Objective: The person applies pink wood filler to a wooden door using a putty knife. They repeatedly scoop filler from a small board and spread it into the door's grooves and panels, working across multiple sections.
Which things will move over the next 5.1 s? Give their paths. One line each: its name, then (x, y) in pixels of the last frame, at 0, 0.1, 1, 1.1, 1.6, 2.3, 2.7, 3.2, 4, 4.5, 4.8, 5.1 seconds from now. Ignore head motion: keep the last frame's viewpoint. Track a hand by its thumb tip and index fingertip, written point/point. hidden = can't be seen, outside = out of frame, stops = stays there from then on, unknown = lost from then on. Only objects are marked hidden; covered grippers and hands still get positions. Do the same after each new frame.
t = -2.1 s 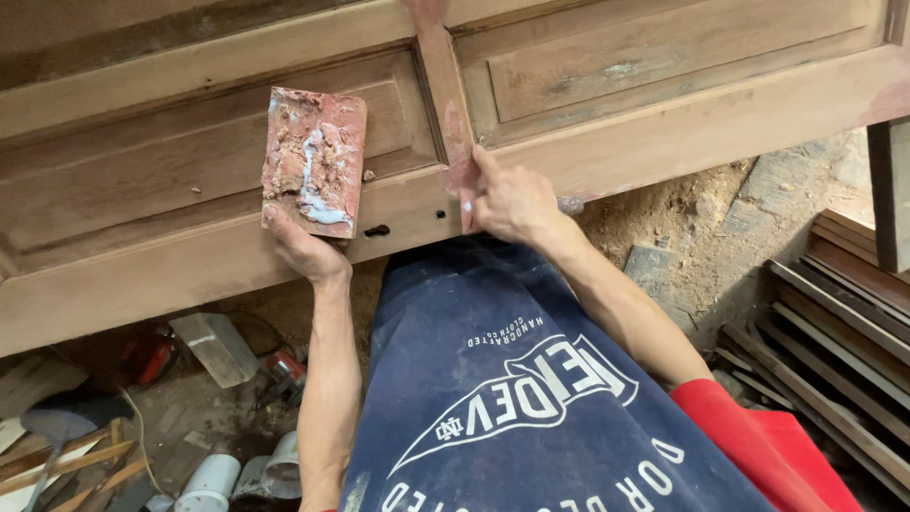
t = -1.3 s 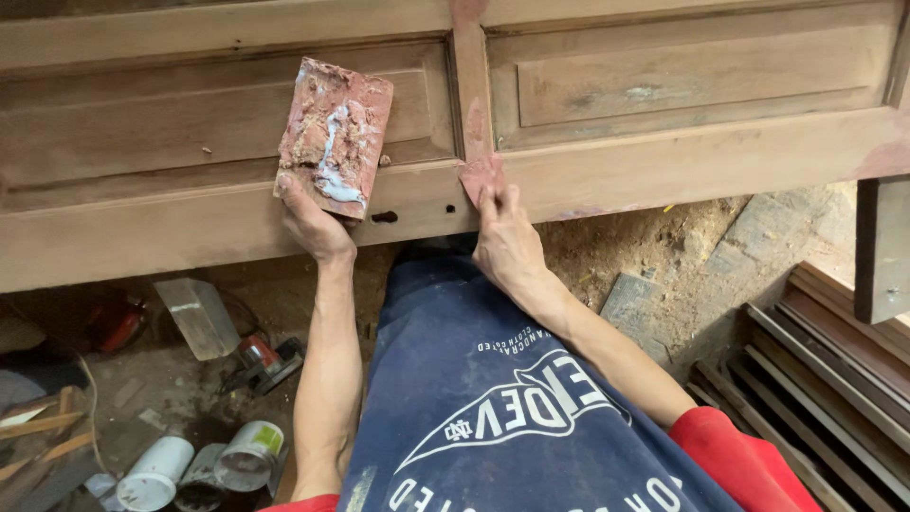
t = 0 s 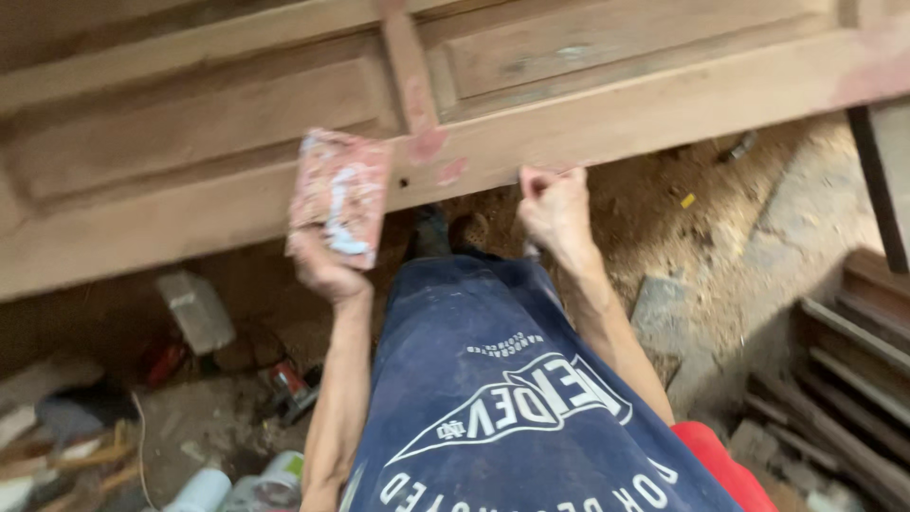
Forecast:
small wooden board with pink filler: (341, 196) (349, 201) (317, 280) (316, 270) (334, 229) (354, 121) (359, 113) (363, 106) (358, 108) (365, 110) (369, 108) (372, 103)
putty knife: (535, 192) (479, 205) (390, 264) (360, 289) (354, 270) (489, 152) (492, 124) (483, 131) (455, 159) (489, 160) (482, 160) (527, 150)
left hand: (293, 241)/(304, 211) (304, 247)/(319, 217) (288, 325)/(303, 305) (283, 314)/(297, 298) (292, 257)/(304, 247) (298, 148)/(314, 127) (312, 147)/(325, 129) (320, 139)/(334, 132) (316, 134)/(332, 133) (324, 134)/(336, 134) stops
right hand: (529, 194)/(527, 197) (477, 196)/(482, 204) (400, 280)/(387, 255) (381, 307)/(362, 288) (371, 284)/(358, 269) (489, 167)/(483, 142) (494, 137)/(485, 130) (480, 158)/(474, 135) (460, 166)/(454, 159) (510, 203)/(488, 171) (497, 177)/(473, 153) (542, 182)/(526, 164)

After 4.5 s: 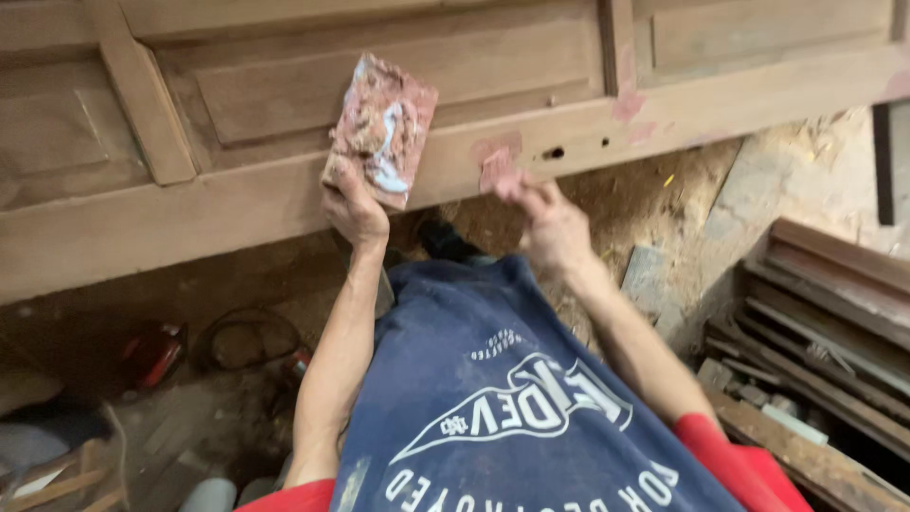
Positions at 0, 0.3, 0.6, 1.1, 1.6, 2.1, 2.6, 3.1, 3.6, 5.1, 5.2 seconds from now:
small wooden board with pink filler: (381, 131) (386, 129) (387, 123) (385, 124) (389, 119) (390, 120) (380, 122) (379, 125) (387, 123) (354, 141) (346, 137)
putty knife: (509, 182) (502, 182) (546, 171) (540, 167) (480, 194) (528, 183) (491, 188) (542, 165) (545, 170) (423, 189) (440, 191)
left hand: (342, 162)/(343, 155) (345, 160)/(344, 151) (345, 156)/(344, 150) (345, 158)/(345, 149) (354, 154)/(350, 139) (353, 152)/(349, 141) (345, 154)/(338, 143) (339, 160)/(337, 147) (348, 161)/(345, 148) (302, 205)/(315, 170) (299, 213)/(304, 172)
right hand: (531, 225)/(508, 194) (517, 200)/(491, 175) (562, 205)/(543, 186) (549, 183)/(547, 154) (484, 213)/(469, 189) (535, 200)/(518, 179) (492, 207)/(490, 202) (541, 183)/(540, 162) (539, 185)/(545, 167) (447, 207)/(431, 194) (455, 206)/(446, 194)

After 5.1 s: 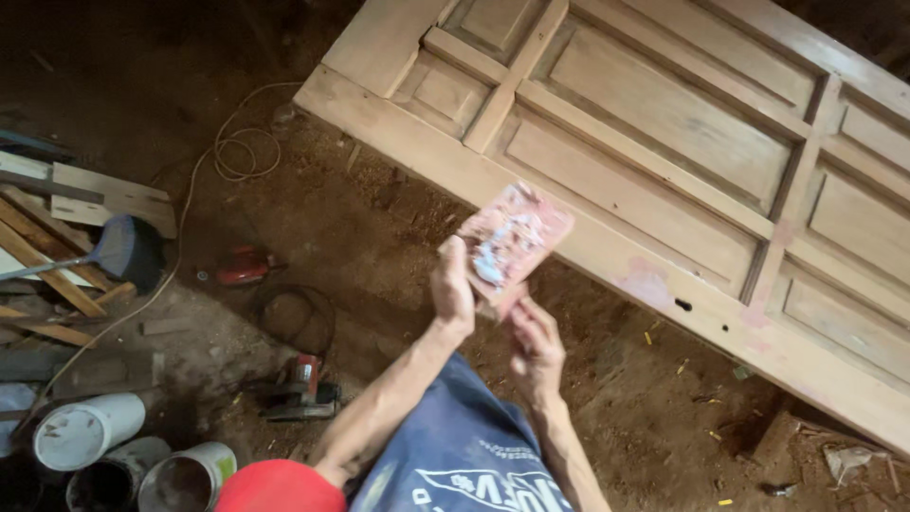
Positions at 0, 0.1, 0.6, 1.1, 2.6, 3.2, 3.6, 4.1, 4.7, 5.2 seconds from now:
small wooden board with pink filler: (512, 242) (515, 236) (517, 247) (542, 256) (535, 245) (536, 254) (537, 242) (542, 242) (546, 241) (552, 241)
putty knife: (515, 304) (524, 316) (557, 331) (555, 328) (553, 322) (539, 315) (591, 359) (573, 346) (581, 340) (580, 340)
left hand: (452, 241)/(473, 234) (452, 242)/(472, 228) (465, 234)/(478, 233) (495, 239)/(498, 240) (499, 232)/(500, 229) (503, 240)/(497, 251) (503, 230)/(500, 228) (513, 228)/(508, 225) (515, 224)/(509, 222) (522, 224)/(515, 220)
right hand: (516, 330)/(518, 312) (522, 334)/(527, 321) (556, 346)/(572, 344) (551, 349)/(559, 339) (555, 345)/(555, 322) (542, 336)/(545, 315) (575, 373)/(594, 361) (566, 364)/(577, 343) (570, 358)/(581, 336) (569, 355)/(579, 334)

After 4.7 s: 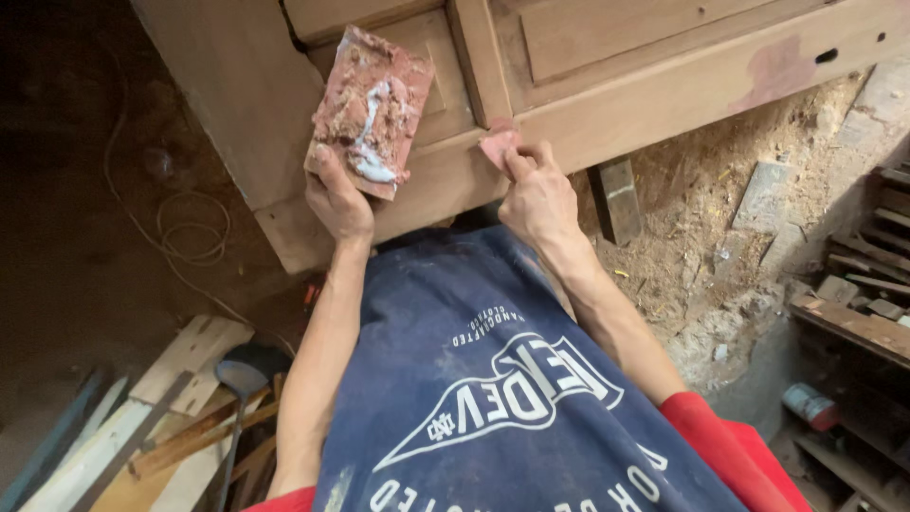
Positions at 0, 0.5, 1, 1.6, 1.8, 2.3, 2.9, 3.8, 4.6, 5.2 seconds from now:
putty knife: (505, 155) (503, 156) (509, 170) (513, 149) (516, 167) (513, 146) (501, 182) (517, 204) (529, 218) (541, 138)
left hand: (322, 152)/(325, 134) (326, 147)/(325, 128) (332, 143)/(331, 126) (338, 138)/(331, 115) (336, 136)/(329, 117) (334, 133)/(338, 119) (341, 137)/(345, 124) (331, 151)/(323, 126) (332, 155)/(326, 133) (329, 158)/(325, 138)
right hand: (512, 182)/(501, 152) (507, 182)/(497, 153) (514, 184)/(510, 164) (515, 178)/(509, 153) (523, 180)/(515, 164) (518, 180)/(511, 146) (510, 198)/(503, 184) (519, 224)/(521, 208) (535, 231)/(537, 218) (548, 152)/(547, 129)

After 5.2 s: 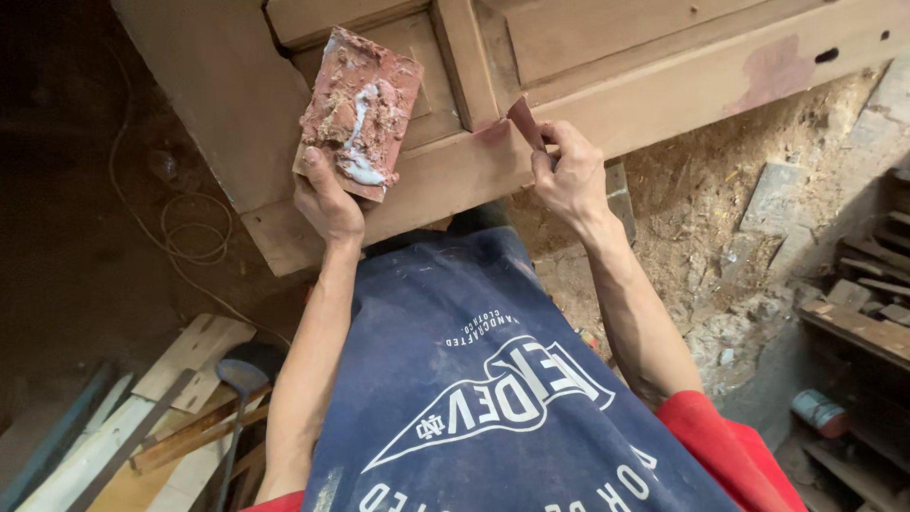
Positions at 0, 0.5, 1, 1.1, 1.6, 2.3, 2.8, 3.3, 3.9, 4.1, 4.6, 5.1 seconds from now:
small wooden board with pink filler: (358, 114) (357, 111) (359, 106) (359, 107) (361, 106) (366, 107) (378, 99) (389, 101) (394, 111) (398, 117) (400, 113) (396, 108)
putty knife: (532, 132) (516, 145) (504, 161) (504, 162) (503, 166) (505, 182) (504, 150) (513, 151) (566, 107) (561, 111) (577, 104) (577, 137)
left hand: (311, 153)/(313, 135) (308, 151)/(316, 130) (312, 144)/(318, 122) (311, 144)/(317, 121) (312, 145)/(318, 125) (313, 144)/(316, 121) (331, 133)/(333, 115) (344, 134)/(348, 118) (349, 144)/(346, 124) (352, 150)/(352, 131) (349, 147)/(354, 124) (349, 141)/(349, 122)
right hand: (539, 147)/(537, 123) (528, 163)/(528, 146) (519, 168)/(511, 102) (518, 173)/(511, 109) (518, 172)/(505, 118) (519, 192)/(511, 150) (512, 190)/(509, 134) (514, 175)/(504, 164) (576, 104)/(577, 95) (569, 106)/(571, 100) (574, 99)/(585, 90) (579, 136)/(577, 111)

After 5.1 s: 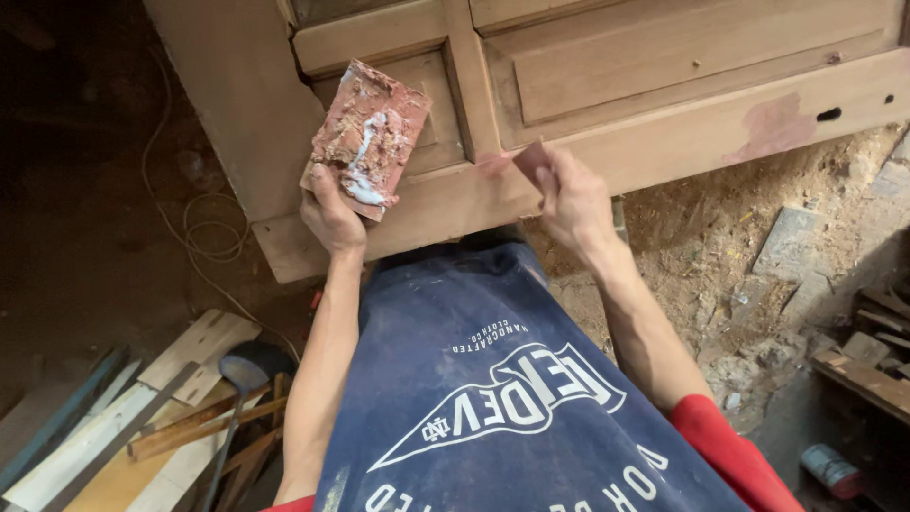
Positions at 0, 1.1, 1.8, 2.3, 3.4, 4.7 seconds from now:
small wooden board with pink filler: (367, 139) (369, 126) (362, 123) (361, 120) (346, 146) (363, 173)
putty knife: (539, 169) (500, 193) (503, 213) (497, 222) (545, 226) (490, 169)
left hand: (317, 169)/(323, 152) (325, 158)/(328, 138) (319, 158)/(323, 141) (318, 165)/(333, 145) (305, 181)/(312, 155) (330, 203)/(353, 192)
right hand: (540, 168)/(538, 145) (498, 206)/(497, 191) (493, 234)/(505, 213) (491, 235)/(497, 222) (542, 236)/(551, 224) (503, 163)/(476, 174)

